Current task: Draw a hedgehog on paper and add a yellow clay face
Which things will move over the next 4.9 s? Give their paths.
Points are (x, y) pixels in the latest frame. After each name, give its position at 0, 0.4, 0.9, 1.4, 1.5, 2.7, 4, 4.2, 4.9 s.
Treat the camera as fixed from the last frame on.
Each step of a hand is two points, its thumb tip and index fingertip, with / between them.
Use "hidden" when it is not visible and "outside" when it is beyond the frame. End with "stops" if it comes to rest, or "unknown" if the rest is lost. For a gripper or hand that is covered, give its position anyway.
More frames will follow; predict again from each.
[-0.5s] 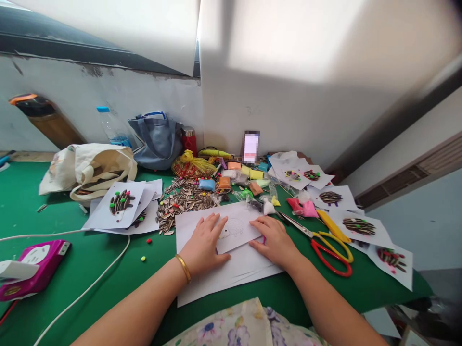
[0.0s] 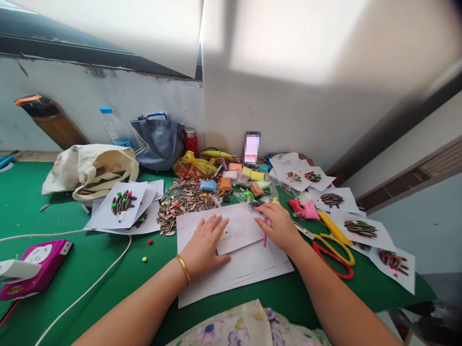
bag of red clay: (295, 206) (296, 206) (297, 207) (241, 219) (231, 226) (234, 238) (236, 244) (236, 244) (262, 216)
left hand: (227, 259)/(230, 221) (229, 246)/(226, 220) (225, 238)/(227, 224) (231, 244)/(235, 221) (231, 243)/(234, 222) (229, 236)/(228, 231) (224, 238)/(228, 238) (223, 238)/(227, 238) (214, 220)/(216, 229)
right hand: (258, 218)/(255, 210) (275, 201)/(271, 198) (301, 202)/(307, 203) (248, 212)/(250, 221) (235, 219)/(237, 231) (234, 231)/(228, 233) (234, 235)/(229, 240) (234, 235)/(229, 240) (263, 214)/(258, 214)

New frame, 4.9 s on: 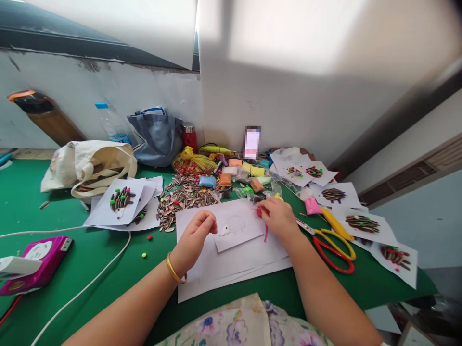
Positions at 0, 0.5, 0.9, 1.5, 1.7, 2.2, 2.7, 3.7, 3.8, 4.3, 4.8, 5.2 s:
tiny piece of red clay: hidden hidden (225, 229) (225, 232) (235, 227) (226, 237) hidden hidden hidden hidden hidden hidden
left hand: (213, 216)/(214, 225) (217, 217)/(215, 233) (227, 227)/(224, 238) (225, 227)/(229, 240) (225, 232)/(226, 223) (222, 251)/(227, 216) stops
right hand: (263, 210)/(258, 209) (259, 212)/(251, 202) (229, 238)/(225, 230) (229, 235)/(225, 234) (237, 227)/(234, 228) (229, 239)/(227, 239) (234, 251)/(225, 243) (238, 245)/(230, 238) (239, 245)/(230, 239) (238, 247)/(229, 245) (239, 248)/(229, 245) (238, 252)/(227, 248)

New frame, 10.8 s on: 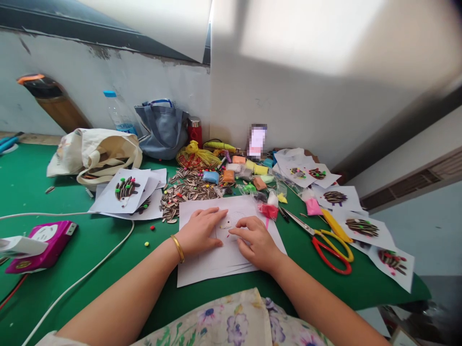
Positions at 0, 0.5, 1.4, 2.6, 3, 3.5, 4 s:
right hand: (241, 240)/(229, 233) (238, 245)/(227, 240) (230, 241)/(235, 237) (232, 233)/(230, 234) (232, 229)/(229, 231) (236, 234)/(227, 234) (238, 232)/(229, 230)

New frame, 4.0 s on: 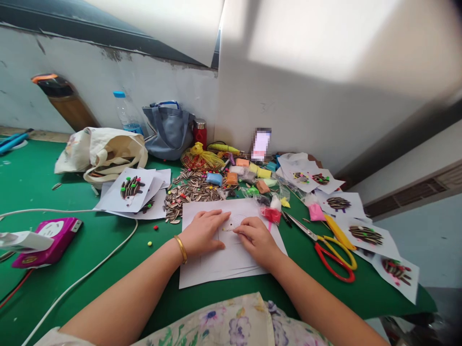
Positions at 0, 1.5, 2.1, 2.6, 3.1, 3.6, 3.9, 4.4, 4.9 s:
right hand: (241, 234)/(233, 233) (242, 239)/(232, 238) (235, 237)/(232, 239) (229, 228)/(226, 229) (232, 228)/(227, 230) (232, 228)/(227, 230) (233, 229)/(227, 231) (238, 236)/(229, 231) (236, 238)/(227, 231)

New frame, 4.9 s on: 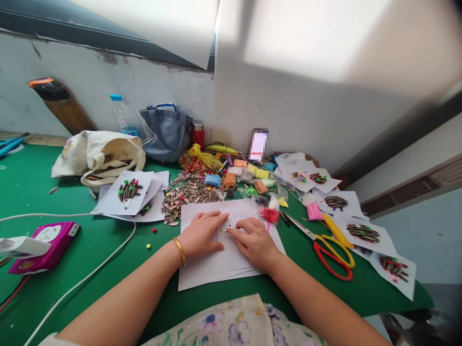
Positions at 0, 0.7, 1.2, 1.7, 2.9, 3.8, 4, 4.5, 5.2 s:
bag of red clay: (271, 215) (271, 215) (271, 215) (271, 215) (269, 213) (265, 212) (248, 220) (238, 228) (238, 228)
right hand: (235, 239)/(226, 232) (234, 241)/(226, 233) (234, 239)/(226, 232) (232, 244)/(225, 236) (274, 214)/(268, 204) (268, 218)/(262, 204) (250, 226)/(247, 207) (240, 236)/(236, 213) (236, 236)/(232, 216)

